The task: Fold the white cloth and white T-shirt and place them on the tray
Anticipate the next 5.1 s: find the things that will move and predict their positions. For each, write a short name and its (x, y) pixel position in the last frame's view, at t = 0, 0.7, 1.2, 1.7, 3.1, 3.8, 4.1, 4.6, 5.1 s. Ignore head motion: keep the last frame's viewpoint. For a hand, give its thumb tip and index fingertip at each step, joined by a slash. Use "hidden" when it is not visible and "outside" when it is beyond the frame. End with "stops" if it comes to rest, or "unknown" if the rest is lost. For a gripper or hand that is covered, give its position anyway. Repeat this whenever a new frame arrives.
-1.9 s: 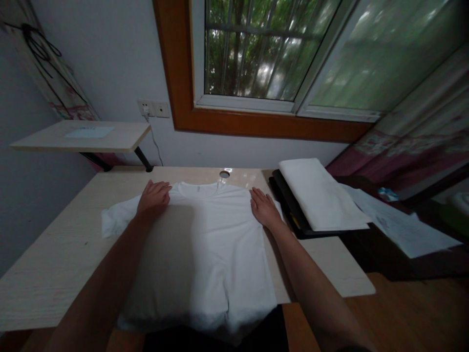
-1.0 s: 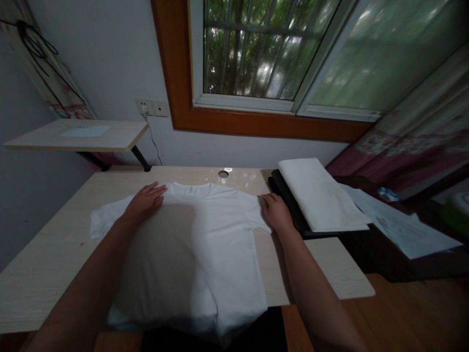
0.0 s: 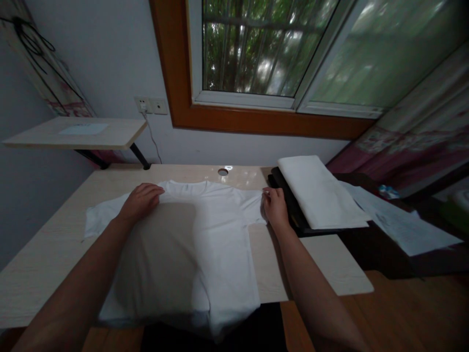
left hand: (158, 198)/(166, 193) (223, 215)/(228, 205) (225, 203)/(230, 195) (230, 217)/(231, 211) (207, 205)/(210, 200) (220, 220)/(217, 201) (226, 224)/(223, 205) (228, 220)/(229, 215) (206, 205)/(205, 208)
right hand: (265, 195)/(263, 190) (264, 195)/(266, 187) (261, 204)/(252, 190) (258, 198)/(256, 196) (240, 218)/(241, 213) stops

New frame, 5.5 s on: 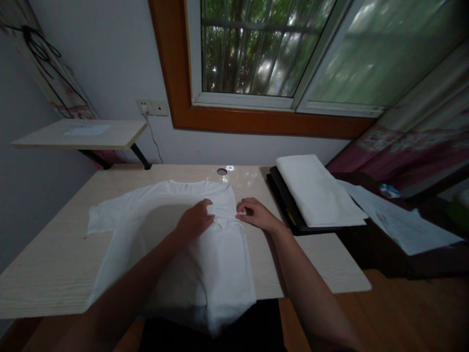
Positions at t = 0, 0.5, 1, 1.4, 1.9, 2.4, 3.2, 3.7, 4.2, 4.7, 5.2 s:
left hand: (213, 216)/(213, 208) (221, 227)/(222, 229) (217, 221)/(217, 219) (205, 205)/(206, 205) (201, 203)/(206, 196) (222, 202)/(227, 193) (201, 203)/(205, 197) (198, 210)/(205, 203) (197, 211)/(205, 203) (194, 213)/(203, 208) (195, 213)/(204, 208)
right hand: (236, 217)/(240, 214) (236, 217)/(234, 204) (233, 220)/(229, 206) (234, 221)/(232, 208) (234, 222)/(234, 210) (233, 226)/(242, 225) (232, 221)/(241, 223) (222, 232)/(223, 233) (224, 232)/(224, 234) (222, 232)/(224, 234) (221, 211)/(216, 207)

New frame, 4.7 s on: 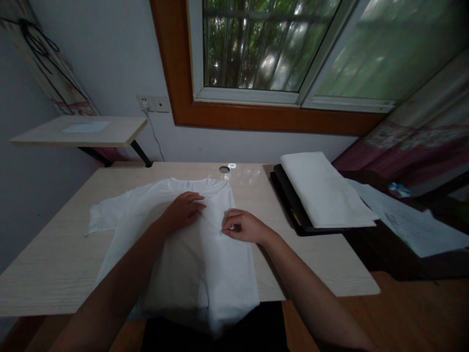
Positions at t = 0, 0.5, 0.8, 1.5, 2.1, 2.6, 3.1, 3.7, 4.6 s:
white T-shirt: (181, 246) (181, 246) (182, 246) (195, 249) (212, 247) (210, 244) (209, 243) (207, 244) (204, 244)
left hand: (196, 212)/(205, 207) (197, 212)/(206, 207) (192, 206)/(201, 200) (178, 200)/(174, 189) (194, 197)/(190, 185) (193, 192)/(190, 180) (192, 191)/(189, 180) (191, 192)/(191, 181) (160, 196)/(163, 185)
right hand: (224, 232)/(227, 234) (224, 210)/(219, 206) (210, 202)/(214, 191) (219, 204)/(228, 191) (235, 201)/(244, 189) (229, 190)/(238, 181) (234, 192)/(240, 183) (232, 194)/(233, 185) (231, 194)/(235, 183)

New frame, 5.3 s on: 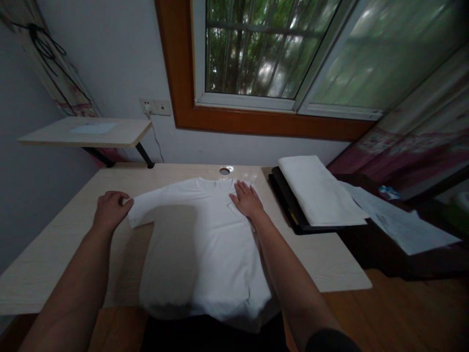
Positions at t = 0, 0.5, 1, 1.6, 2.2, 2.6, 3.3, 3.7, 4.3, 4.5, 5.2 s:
left hand: (132, 201)/(128, 199) (128, 194)/(121, 195) (159, 188)/(151, 173) (162, 226)/(166, 212) (158, 223)/(162, 218) (158, 223)/(161, 220) (160, 224)/(164, 221) (160, 223)/(164, 221) (160, 225)/(164, 222) (162, 224)/(164, 222) (167, 206)/(173, 204)

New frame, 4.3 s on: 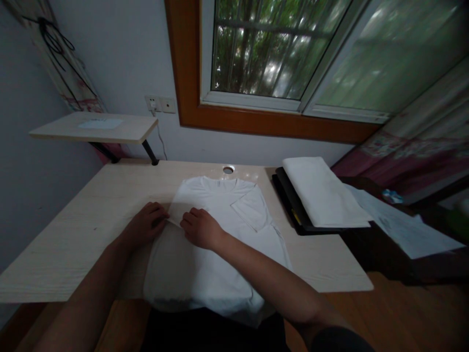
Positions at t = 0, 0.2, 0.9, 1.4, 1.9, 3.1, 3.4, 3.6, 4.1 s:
white T-shirt: (213, 243) (213, 243) (215, 243) (215, 242) (215, 242) (217, 237) (218, 234) (219, 232) (220, 229)
left hand: (165, 221)/(168, 218) (166, 220)/(169, 218) (172, 202)/(178, 201) (184, 188)/(186, 184) (181, 186)/(182, 183) (203, 184)/(200, 175) (203, 181)/(200, 172) stops
right hand: (185, 230)/(185, 228) (188, 231)/(188, 229) (252, 198)/(247, 195) (255, 199)/(251, 194) (255, 198)/(251, 194) (238, 187)/(240, 178) (238, 183)/(240, 175) stops

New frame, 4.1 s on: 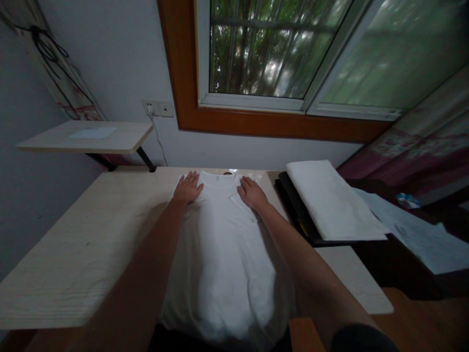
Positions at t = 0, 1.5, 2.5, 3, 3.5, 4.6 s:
white T-shirt: (221, 240) (221, 229) (220, 216) (219, 215) (218, 206) (218, 206)
left hand: (202, 185)/(200, 175) (192, 207)/(194, 194) (189, 198)/(192, 187) (178, 210)/(181, 199) (178, 197)/(183, 188) (171, 222)/(176, 213)
right hand: (239, 186)/(241, 179) (249, 200)/(249, 189) (251, 201)/(250, 192) (256, 210)/(254, 197) (252, 198)/(251, 188) (259, 219)/(255, 208)

